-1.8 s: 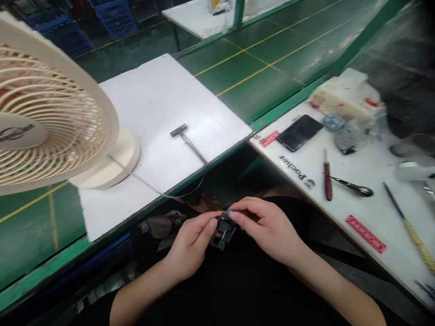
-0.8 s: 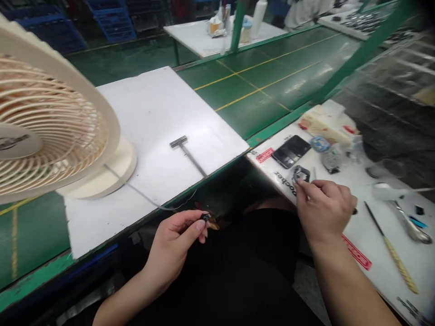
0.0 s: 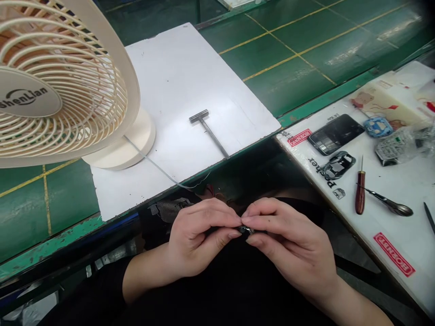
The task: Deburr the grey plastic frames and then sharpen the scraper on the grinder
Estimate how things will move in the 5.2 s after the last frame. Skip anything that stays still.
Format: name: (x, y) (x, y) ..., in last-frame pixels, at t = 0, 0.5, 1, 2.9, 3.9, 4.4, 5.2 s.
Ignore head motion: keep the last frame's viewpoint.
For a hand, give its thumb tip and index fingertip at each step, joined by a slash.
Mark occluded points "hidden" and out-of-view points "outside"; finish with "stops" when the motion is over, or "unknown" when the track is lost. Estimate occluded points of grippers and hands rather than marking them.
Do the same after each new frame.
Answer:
small dark model car door: (245, 230) (235, 229) (208, 232) (91, 243) hidden hidden hidden
small T-shaped metal hammer: (210, 132) (210, 132) (210, 132) (133, 224) (105, 231) (103, 230) (106, 228)
left hand: (237, 231)/(251, 224) (233, 232)/(235, 225) (200, 237)/(207, 228) (93, 246)/(92, 247) (92, 246)/(100, 250) stops
right hand: (245, 235)/(240, 222) (235, 236)/(232, 222) (208, 233)/(210, 230) (146, 231)/(136, 223) (110, 233)/(107, 227) (110, 230)/(96, 229) (108, 231)/(94, 230)

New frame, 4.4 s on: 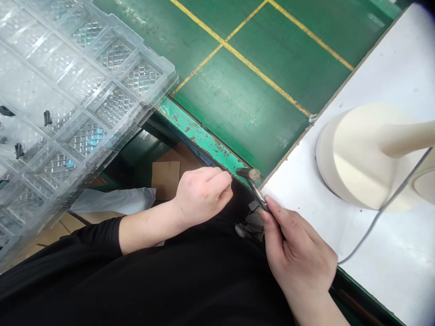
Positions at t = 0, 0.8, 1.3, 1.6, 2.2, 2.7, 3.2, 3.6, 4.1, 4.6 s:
small dark model car door: hidden hidden hidden hidden (227, 182) outside outside outside outside outside
small T-shaped metal hammer: (260, 198) (262, 199) (261, 200) (263, 201) (330, 249) (420, 290) (424, 302) stops
left hand: (224, 181)/(225, 192) (224, 180)/(224, 191) (224, 180)/(224, 190) (223, 180)/(224, 190) (225, 181)/(227, 187) (363, 305)/outside outside unknown
right hand: (266, 210)/(264, 195) (265, 210)/(266, 197) (266, 210)/(266, 198) (268, 213)/(269, 199) (317, 258)/(329, 242) (427, 322)/(415, 303) outside unknown

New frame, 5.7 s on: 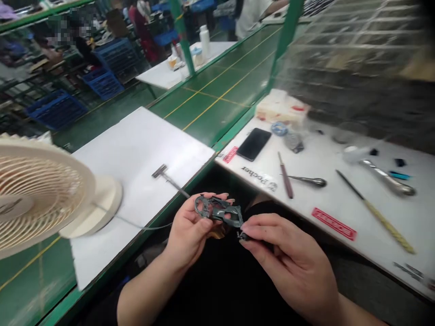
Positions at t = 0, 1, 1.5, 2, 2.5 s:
grey plastic model car frame: (219, 211) (149, 249) (155, 252) (175, 260) (182, 268)
small dark model car door: (242, 235) (151, 260) hidden hidden hidden
left hand: (212, 219)/(212, 195) (142, 278)/(136, 235) (141, 281)/(147, 235) (167, 262)/(182, 238) (170, 262)/(184, 251)
right hand: (248, 238)/(242, 235) (154, 258)/(150, 264) (154, 261)/(161, 273) (165, 246)/(177, 243) (173, 238)/(173, 243)

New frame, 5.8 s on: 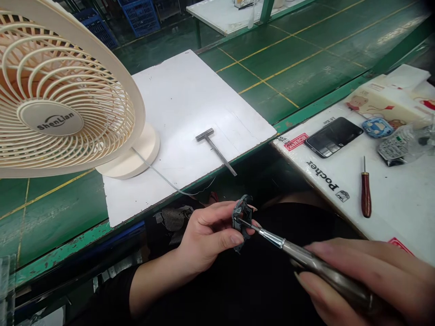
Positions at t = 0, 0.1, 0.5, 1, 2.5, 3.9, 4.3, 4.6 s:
grey plastic model car frame: (242, 220) (243, 221) (242, 222) (243, 222) (238, 237) (249, 218) (258, 217) (249, 213)
silver-handled scraper: hidden hidden (295, 251) (293, 246) hidden (376, 197) (395, 199) (400, 203)
left hand: (247, 237)/(251, 211) (246, 237)/(249, 209) (248, 242)/(249, 211) (246, 242)/(244, 208) (237, 254)/(247, 228) (256, 220)/(249, 203) (276, 231)/(262, 199) (268, 241)/(251, 195)

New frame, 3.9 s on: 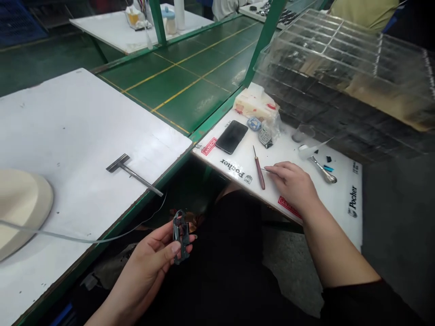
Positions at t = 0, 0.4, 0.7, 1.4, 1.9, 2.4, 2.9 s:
grey plastic model car frame: (180, 236) (179, 237) (174, 234) (157, 264) (160, 263) (164, 261) (168, 260)
small dark model car door: hidden hidden (181, 231) (176, 244) (171, 253) (175, 253) (178, 253)
left hand: (182, 238)/(182, 219) (191, 244)/(184, 214) (194, 254)/(177, 213) (164, 281)/(157, 241) (165, 274)/(160, 237) (164, 262)/(166, 231) (174, 269)/(168, 233)
right hand: (272, 172)/(264, 169) (260, 181)/(259, 175) (179, 227)/(183, 231) (159, 247)/(170, 257) (166, 239)/(177, 254) (170, 242)/(173, 247) (174, 240)/(189, 256)

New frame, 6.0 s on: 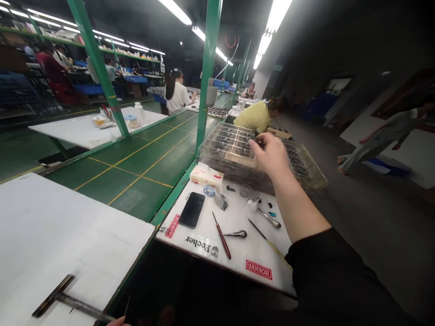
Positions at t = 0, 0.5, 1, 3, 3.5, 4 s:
grey plastic model car frame: (259, 143) (226, 214) (230, 217) hidden hidden hidden
red-handled scraper: (222, 238) (222, 238) (217, 242) hidden hidden outside
right hand: (249, 146)/(253, 143) (227, 220)/(230, 213) (217, 252)/(226, 265) unknown

